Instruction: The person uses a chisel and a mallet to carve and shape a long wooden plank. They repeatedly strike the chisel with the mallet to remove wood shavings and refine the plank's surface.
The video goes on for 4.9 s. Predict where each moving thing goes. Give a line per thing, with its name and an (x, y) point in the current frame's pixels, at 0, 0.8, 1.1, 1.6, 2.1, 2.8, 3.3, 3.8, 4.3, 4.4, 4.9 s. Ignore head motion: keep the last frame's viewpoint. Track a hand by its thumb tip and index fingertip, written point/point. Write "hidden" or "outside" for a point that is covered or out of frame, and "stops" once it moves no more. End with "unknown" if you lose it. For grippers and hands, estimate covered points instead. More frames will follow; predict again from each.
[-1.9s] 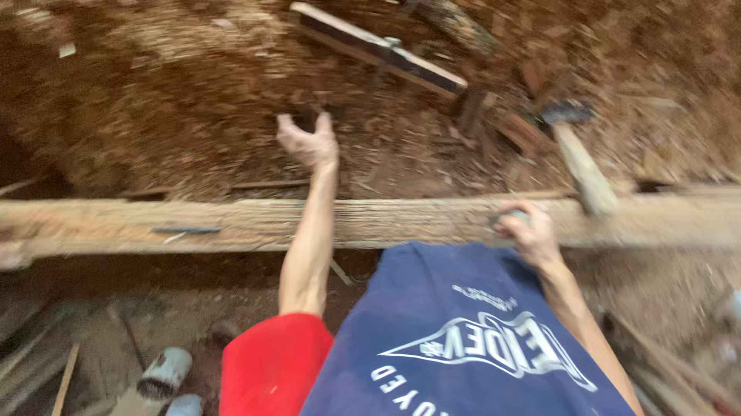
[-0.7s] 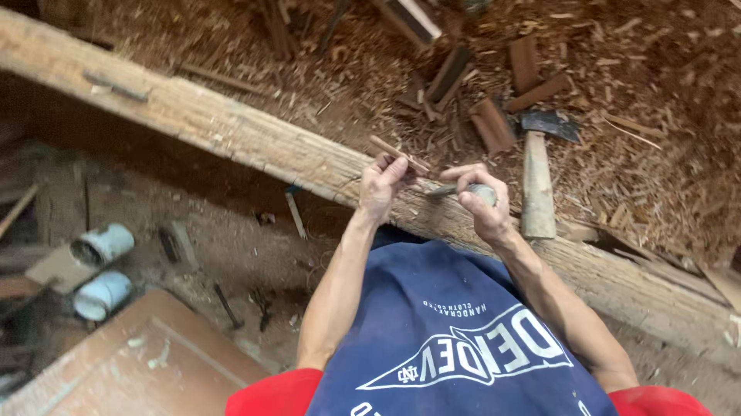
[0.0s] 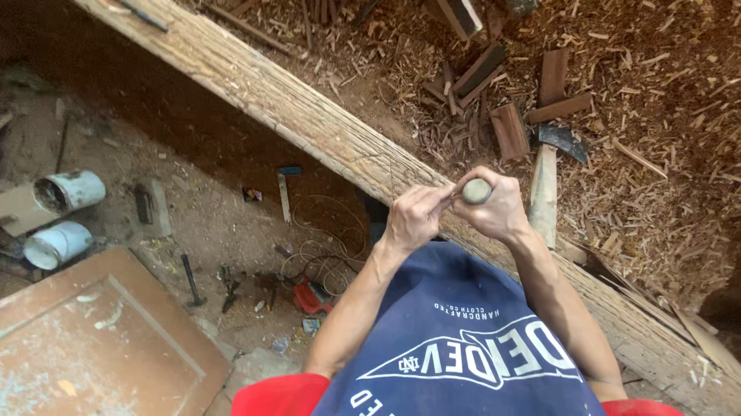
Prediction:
wide-bladed chisel with dark handle: (476, 192) (448, 163) (443, 169) (437, 168) (420, 168) (427, 168) (434, 155) (416, 167) (437, 163) (424, 164) (420, 177)
thin reddish-brown wooden peg: (446, 196) (404, 177) (401, 175) (403, 173) (406, 180) (405, 180) (406, 182) (403, 182) (402, 175) (403, 175) (396, 178)
left hand: (451, 198)/(451, 178) (412, 190)/(402, 191) (419, 190)/(409, 185) (410, 186)/(408, 182) (412, 183)/(409, 178) (411, 180)/(407, 179) (412, 187)/(406, 185) (405, 180)/(403, 176) (408, 181)/(405, 179) (408, 187)/(405, 183) (406, 178)/(399, 176)
right hand: (454, 200)/(460, 187) (448, 157)/(457, 148) (443, 153)/(440, 157) (503, 190)/(473, 184) (462, 165)/(447, 177) (462, 163)/(452, 173) (473, 130)/(454, 140) (439, 159)/(431, 166) (488, 170)/(470, 175) (443, 173)/(432, 176) (436, 179)/(431, 191)

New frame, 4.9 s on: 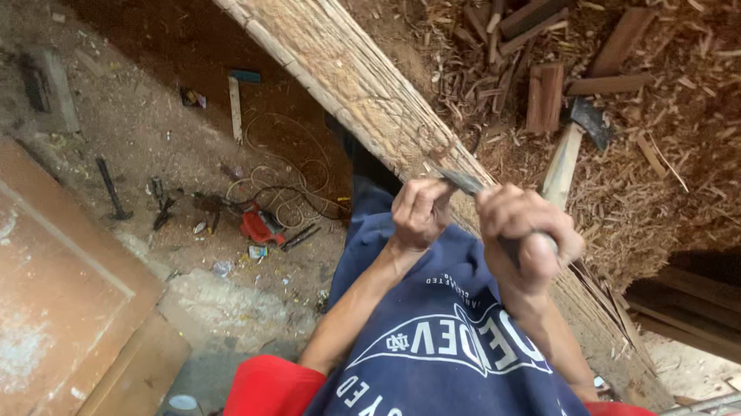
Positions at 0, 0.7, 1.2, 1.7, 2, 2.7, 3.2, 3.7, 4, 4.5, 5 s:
wide-bladed chisel with dark handle: (498, 208) (499, 182) (480, 177) (510, 206) (508, 207) (545, 218) (542, 200) (515, 199) (523, 192) (506, 194) (502, 193)
thin reddish-brown wooden peg: (442, 176) (450, 180) (446, 177) (452, 170) (451, 173) (450, 166) (452, 171) (451, 171) (452, 178) stops
left hand: (453, 177)/(449, 177) (457, 182)/(454, 184) (451, 186)/(448, 187) (450, 192)/(459, 186) (451, 197)/(456, 192) (453, 187)/(459, 181) (449, 185)/(453, 182) (455, 186)/(457, 182) stops
right hand: (523, 222)/(506, 229) (531, 182)/(504, 177) (508, 177)/(484, 175) (555, 236)/(527, 224) (538, 238)/(513, 224) (617, 282)/(575, 260) (615, 232)/(581, 218) (547, 233)/(522, 219) (568, 194)/(540, 195) (547, 205)/(521, 199) (540, 206)/(515, 199)

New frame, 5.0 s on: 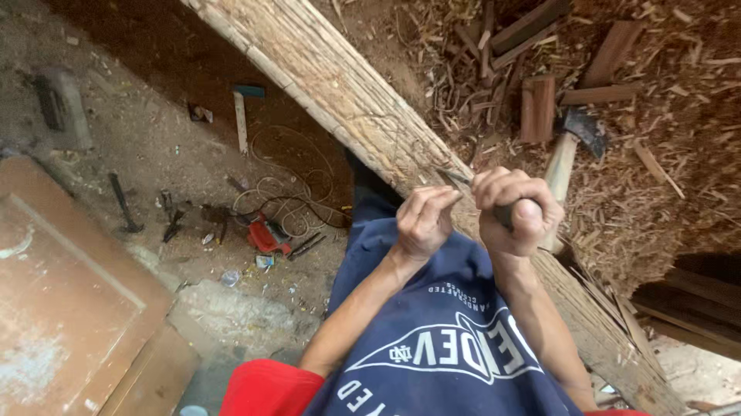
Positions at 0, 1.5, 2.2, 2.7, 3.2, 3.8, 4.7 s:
wide-bladed chisel with dark handle: (489, 195) (496, 217) (478, 189) (475, 195) (498, 224) (484, 197) (482, 212)
thin reddish-brown wooden peg: (447, 183) (441, 183) (448, 184) (444, 185) (447, 193) (450, 186) (447, 200)
left hand: (447, 191)/(450, 191) (442, 195)/(447, 191) (441, 200)/(446, 198) (443, 201)/(446, 201) (450, 199)/(448, 198) (449, 207)/(448, 212) (448, 204)/(446, 212)
right hand: (525, 207)/(502, 201) (537, 249)/(509, 247) (491, 210)/(471, 207) (478, 212)/(466, 209) (517, 260)/(492, 253) (493, 222)/(479, 215) (494, 234)/(477, 228)

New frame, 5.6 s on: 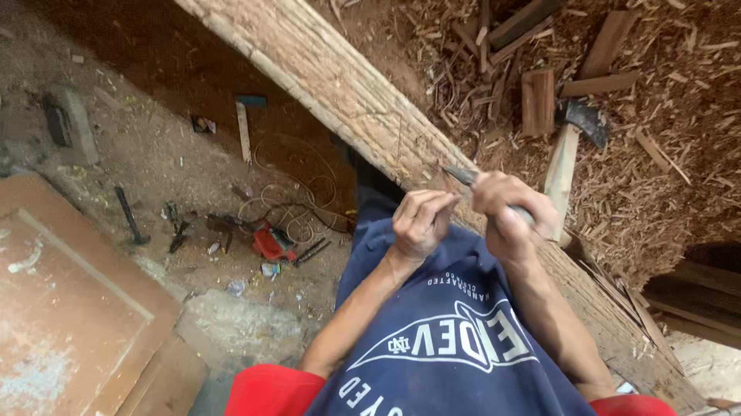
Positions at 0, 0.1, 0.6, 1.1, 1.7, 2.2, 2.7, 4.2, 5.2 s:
wide-bladed chisel with dark handle: (491, 193) (496, 210) (480, 205) (476, 190) (481, 181) (475, 197) (473, 212) (463, 192) (491, 202)
thin reddish-brown wooden peg: (449, 186) (444, 178) (447, 189) (449, 184) (444, 186) (444, 186) (441, 192) (449, 191) (383, 159)
left hand: (452, 196)/(449, 195) (451, 198)/(448, 195) (448, 199)/(448, 198) (442, 201)/(445, 205) (447, 198)/(443, 199) (452, 204)/(447, 199) (444, 200)/(443, 199) (440, 207)/(451, 198) (350, 166)/(349, 156)
right hand: (504, 212)/(487, 210) (521, 244)/(502, 241) (495, 233)/(478, 229) (482, 207)/(474, 209) (494, 187)/(480, 189) (488, 227)/(483, 192) (482, 231)/(476, 213) (468, 202)/(461, 192) (491, 217)/(485, 204)

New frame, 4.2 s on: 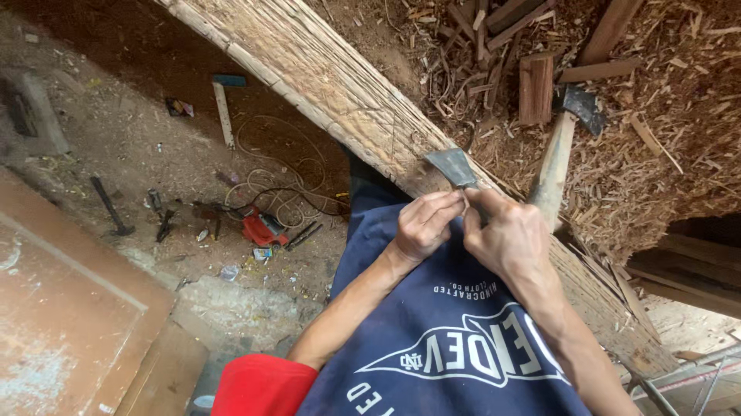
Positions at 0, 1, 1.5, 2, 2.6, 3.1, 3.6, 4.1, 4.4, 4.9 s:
wide-bladed chisel with dark handle: (472, 194) (500, 204) (490, 240) (509, 260) (521, 278) (524, 275) (564, 269) (626, 293) (542, 265) (482, 229)
thin reddish-brown wooden peg: (457, 193) (386, 156) (396, 66) hidden hidden hidden hidden hidden hidden hidden
thin reddish-brown wooden peg: hidden hidden hidden hidden hidden (541, 111) (463, 198) (474, 226) (490, 223) (453, 245)
left hand: (447, 209)/(460, 202) (352, 163)/(351, 152) (356, 93)/(361, 83) (470, 145)/(469, 133) (533, 110)/(545, 89) (524, 142)/(516, 128) (459, 228)/(469, 211) (461, 256)/(476, 238) (473, 255)/(485, 243) (457, 247)/(468, 222)
right hand: (477, 206)/(469, 194) (500, 220)/(494, 205) (486, 249)/(486, 237) (497, 266)/(506, 250) (501, 288)/(512, 265) (515, 299)/(503, 274) (521, 305)/(536, 284) (661, 300)/(664, 276) (505, 274)/(530, 242) (456, 248)/(475, 221)

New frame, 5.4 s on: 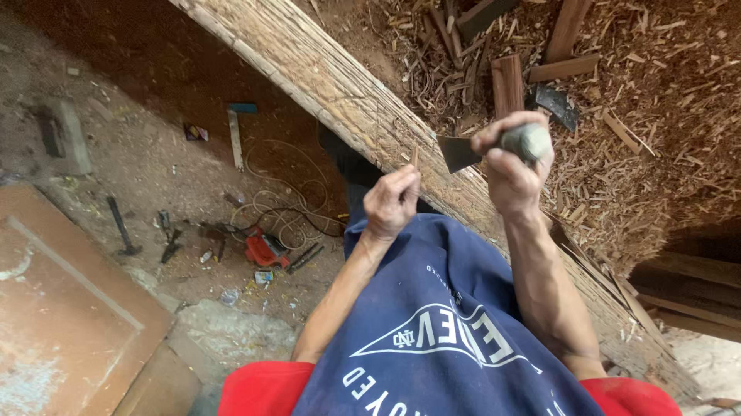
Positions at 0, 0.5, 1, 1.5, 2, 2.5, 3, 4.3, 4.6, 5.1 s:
wide-bladed chisel with dark handle: (492, 146) (458, 160) (465, 166) (458, 171) (455, 150) (451, 154) (443, 171) (458, 182) (446, 176) (443, 162)
left hand: (422, 179)/(413, 174) (426, 174)/(416, 171) (422, 171)/(417, 168) (421, 173)/(415, 170) (420, 172)/(414, 170) (419, 173)/(415, 168) (418, 173)/(417, 169) (418, 183)/(418, 179) (423, 189)/(426, 183) (420, 183)/(424, 177)
right hand: (493, 151)/(506, 123) (497, 165)/(470, 159) (510, 182)/(477, 191) (499, 175)/(477, 188) (493, 138)/(473, 154) (482, 155)/(466, 170) (469, 170)/(447, 176) (488, 207)/(466, 216) (462, 199)/(448, 203) (462, 186)/(447, 191)

